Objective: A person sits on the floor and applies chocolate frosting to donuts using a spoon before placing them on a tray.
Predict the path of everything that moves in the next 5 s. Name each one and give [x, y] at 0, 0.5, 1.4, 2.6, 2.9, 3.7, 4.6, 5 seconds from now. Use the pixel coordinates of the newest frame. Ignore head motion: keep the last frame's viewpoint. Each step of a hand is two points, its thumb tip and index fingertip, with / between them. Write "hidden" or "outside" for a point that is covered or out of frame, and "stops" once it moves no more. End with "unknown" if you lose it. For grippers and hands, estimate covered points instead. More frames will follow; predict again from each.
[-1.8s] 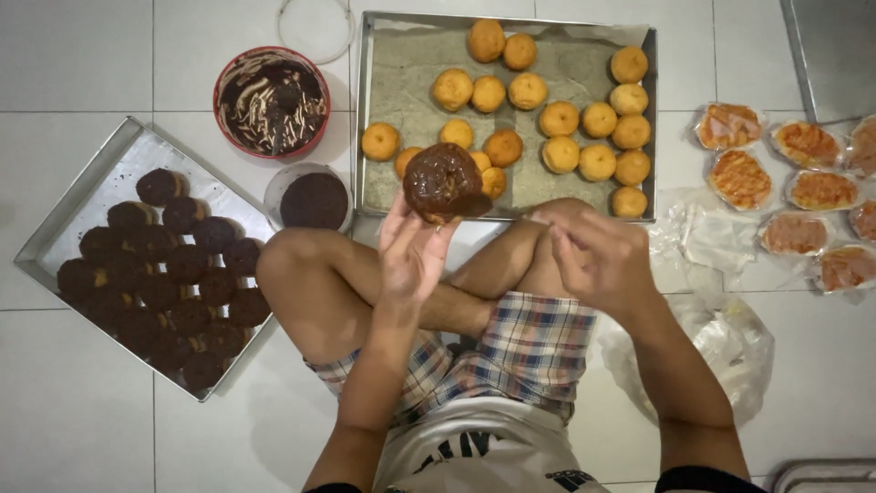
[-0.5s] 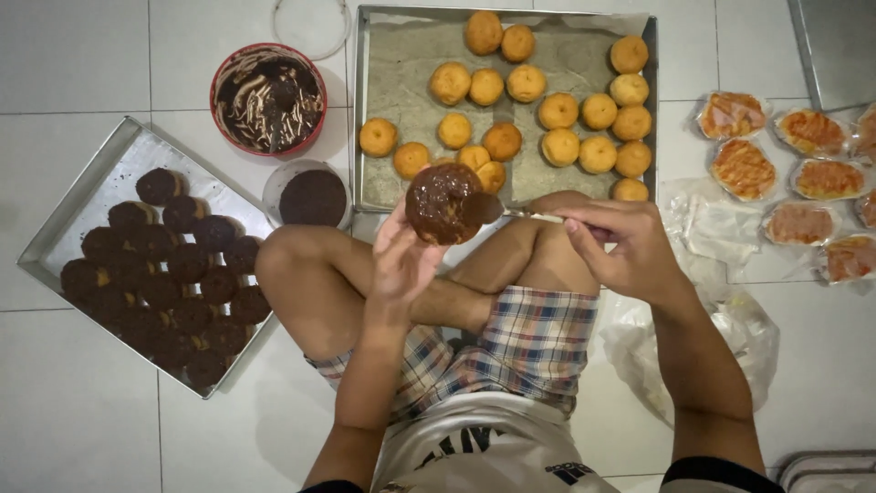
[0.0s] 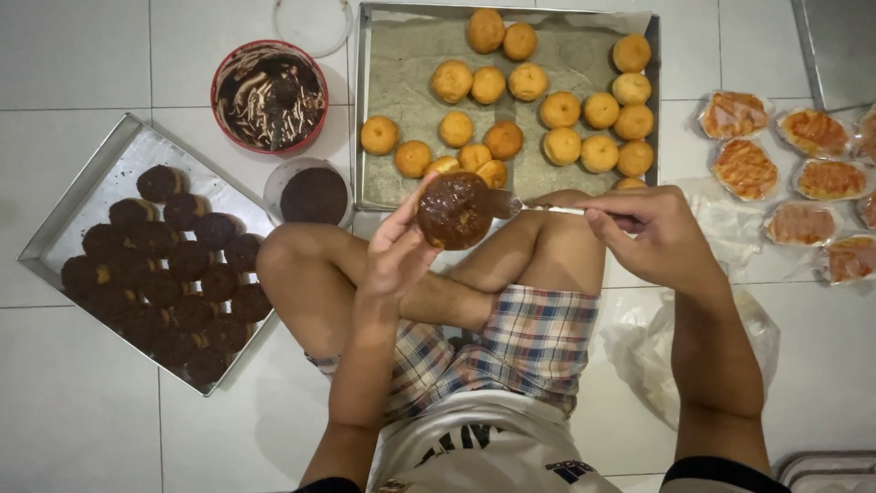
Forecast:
chocolate-frosted donut: [454, 210] [455, 211] [462, 195] [434, 176] stops
metal spoon: [534, 207] [537, 189] [525, 183] [504, 197] [506, 193] [513, 205] [501, 207] [516, 199]
left hand: [425, 228]/[432, 175] [426, 230]/[429, 176] [442, 223]/[433, 174] [426, 216]/[410, 164] [425, 215]/[407, 161] [425, 217]/[421, 172] [428, 214]/[408, 161] [418, 216]/[417, 170]
right hand: [590, 215]/[571, 208] [587, 201]/[567, 190] [575, 198]/[551, 186] [553, 214]/[535, 198] [562, 210]/[544, 196] [557, 206]/[545, 194] [555, 223]/[545, 214] [568, 211]/[550, 204]

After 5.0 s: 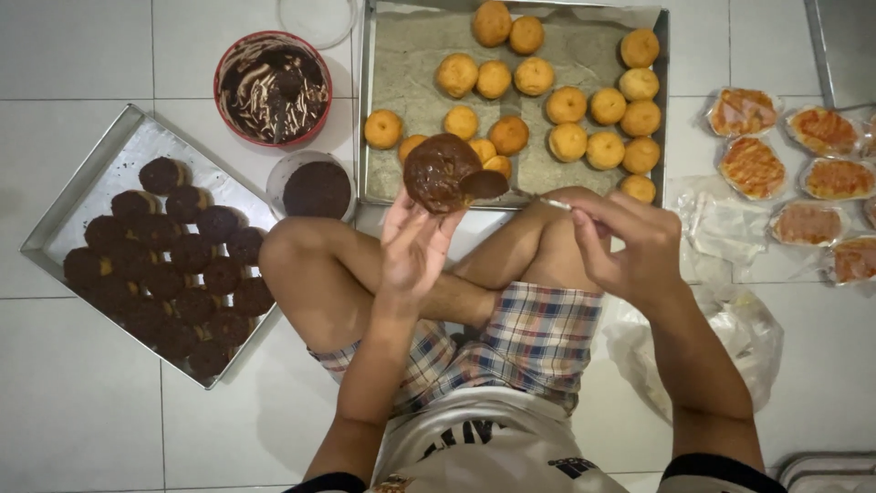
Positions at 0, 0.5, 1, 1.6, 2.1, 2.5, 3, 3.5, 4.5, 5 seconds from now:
chocolate-frosted donut: [442, 173] [446, 179] [452, 197] [453, 212] [351, 199] [283, 202] [321, 176] [359, 142] [341, 181] [347, 169]
metal spoon: [524, 194] [532, 195] [535, 219] [526, 225] [419, 160] [317, 100] [313, 120] stops
clear tub of chocolate sprinkles: [313, 189] [313, 189] [313, 189] [313, 189] [313, 189] [313, 189] [313, 189] [313, 189] [306, 189] [307, 159]
left hand: [423, 210]/[422, 164] [424, 216]/[431, 174] [427, 227]/[441, 184] [424, 237]/[436, 193] [315, 238]/[297, 195] [239, 244]/[222, 206] [272, 220]/[245, 175] [228, 192]/[228, 161] [285, 190]/[270, 189] [279, 162]/[277, 176]
right hand: [577, 207]/[558, 200] [588, 210]/[576, 209] [585, 221]/[570, 219] [574, 221]/[561, 220] [456, 164]/[453, 158] [342, 102]/[324, 96] [302, 215]/[284, 148] [345, 162]/[340, 120] [342, 187]/[317, 170] [343, 178]/[322, 154]

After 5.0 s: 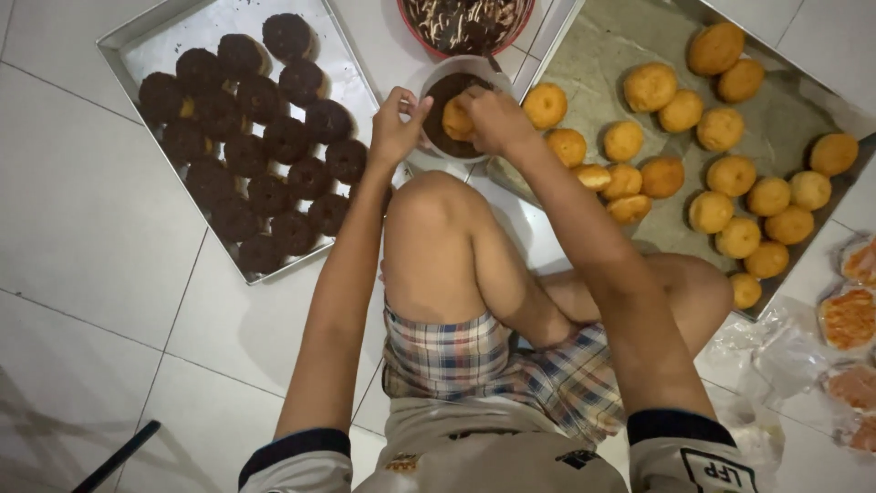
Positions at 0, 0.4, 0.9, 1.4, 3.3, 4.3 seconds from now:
chocolate-frosted donut: [460, 118] [463, 100] [487, 93] [451, 68] outside outside
left hand: [430, 97]/[416, 108] [413, 99]/[415, 106] [402, 98]/[407, 101] [445, 123]/[415, 61] [244, 21]/outside [705, 304]/[732, 267]
right hand: [471, 137]/[463, 101] [466, 108]/[464, 82] [512, 101]/[489, 74] [472, 90]/[458, 61] [576, 202]/[572, 178] [687, 315]/[718, 285]

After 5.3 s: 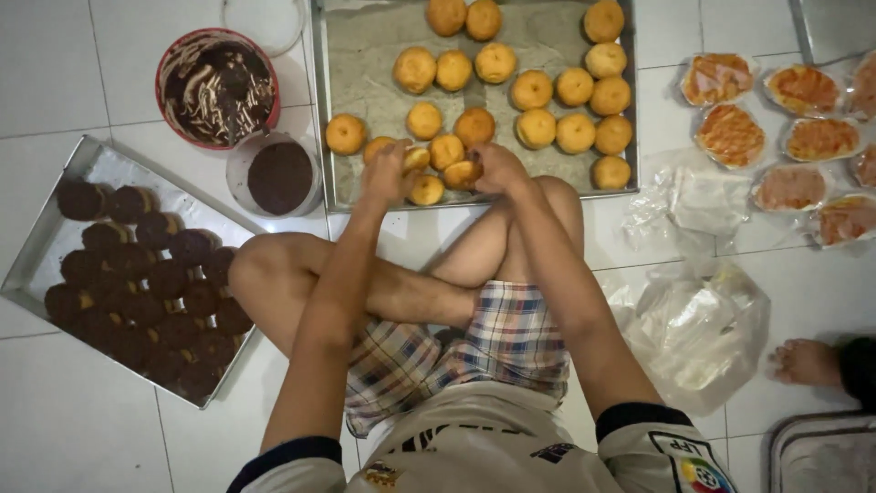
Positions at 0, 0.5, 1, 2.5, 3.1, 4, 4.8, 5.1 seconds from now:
plain golden donut: [415, 159] [410, 153] [412, 157] [444, 143] stops
plain golden-brown donut: [463, 174] [455, 143] [473, 162] stops
left hand: [417, 175]/[411, 144] [409, 155]/[401, 135] [416, 173]/[404, 142] [440, 144]/[428, 125] [442, 163]/[437, 136] [441, 167]/[437, 139] [439, 159]/[433, 135] [449, 156]/[442, 129]
right hand: [474, 184]/[462, 156] [458, 131]/[467, 128] [479, 167]/[481, 146] [449, 152]/[456, 125] [454, 157]/[458, 134] [451, 165]/[453, 135] stops

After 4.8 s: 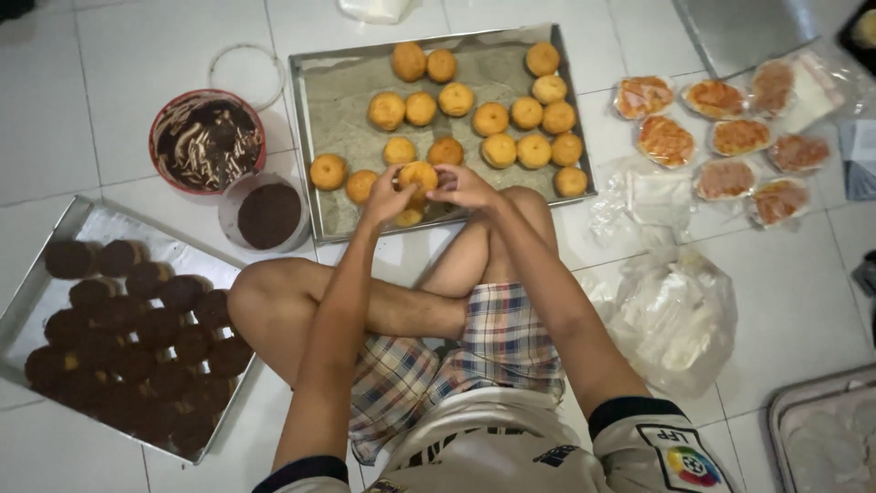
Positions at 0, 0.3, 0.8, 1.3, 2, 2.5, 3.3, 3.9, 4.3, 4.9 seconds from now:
metal spoon: [223, 170] [223, 170] [223, 170] [223, 170] [223, 170] [223, 170] [231, 164] [237, 160] [218, 146] [241, 153]
plain golden donut: [418, 179] [422, 173] [427, 174] [435, 165] [422, 169] [423, 174] [295, 134] [151, 206] [159, 216] [160, 202]
left hand: [417, 184]/[409, 165] [426, 179]/[416, 158] [422, 183]/[403, 171] [429, 189]/[429, 177] [426, 190]/[416, 164] [424, 184]/[414, 161] [318, 144]/[281, 117] [135, 200]/[129, 201] [130, 221]/[142, 212] [116, 214]/[143, 202]
right hand: [424, 195]/[429, 165] [423, 189]/[430, 161] [425, 185]/[435, 158] [430, 177]/[444, 150] [440, 167]/[435, 156] [425, 188]/[428, 162] [408, 163]/[407, 149] [234, 166]/[232, 159] [218, 167]/[234, 151] [252, 164]/[260, 146]

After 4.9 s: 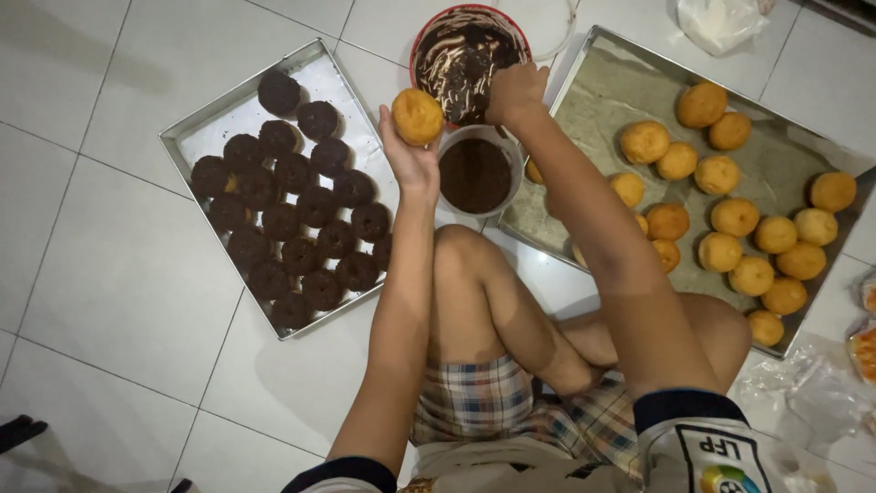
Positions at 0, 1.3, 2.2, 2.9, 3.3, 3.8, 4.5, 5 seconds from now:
metal spoon: [485, 93] [491, 72] [506, 80] [705, 274] [787, 383] [787, 375] [804, 389] [817, 388]
plain golden donut: [418, 116] [401, 119] [398, 122] [596, 198] [698, 278] [701, 280] [679, 268] [679, 266]
left hand: [382, 110]/[396, 101] [371, 110]/[379, 104] [366, 118]/[363, 113] [574, 185]/[597, 166] [660, 267]/[697, 250] [668, 280]/[697, 242] [649, 268]/[676, 232] [655, 269]/[675, 228]
right hand: [491, 113]/[507, 99] [500, 80]/[499, 63] [502, 99]/[489, 104] [680, 282]/[676, 266] [743, 372]/[743, 356] [757, 375]/[749, 365] [767, 376]/[756, 365] [769, 374]/[760, 364]

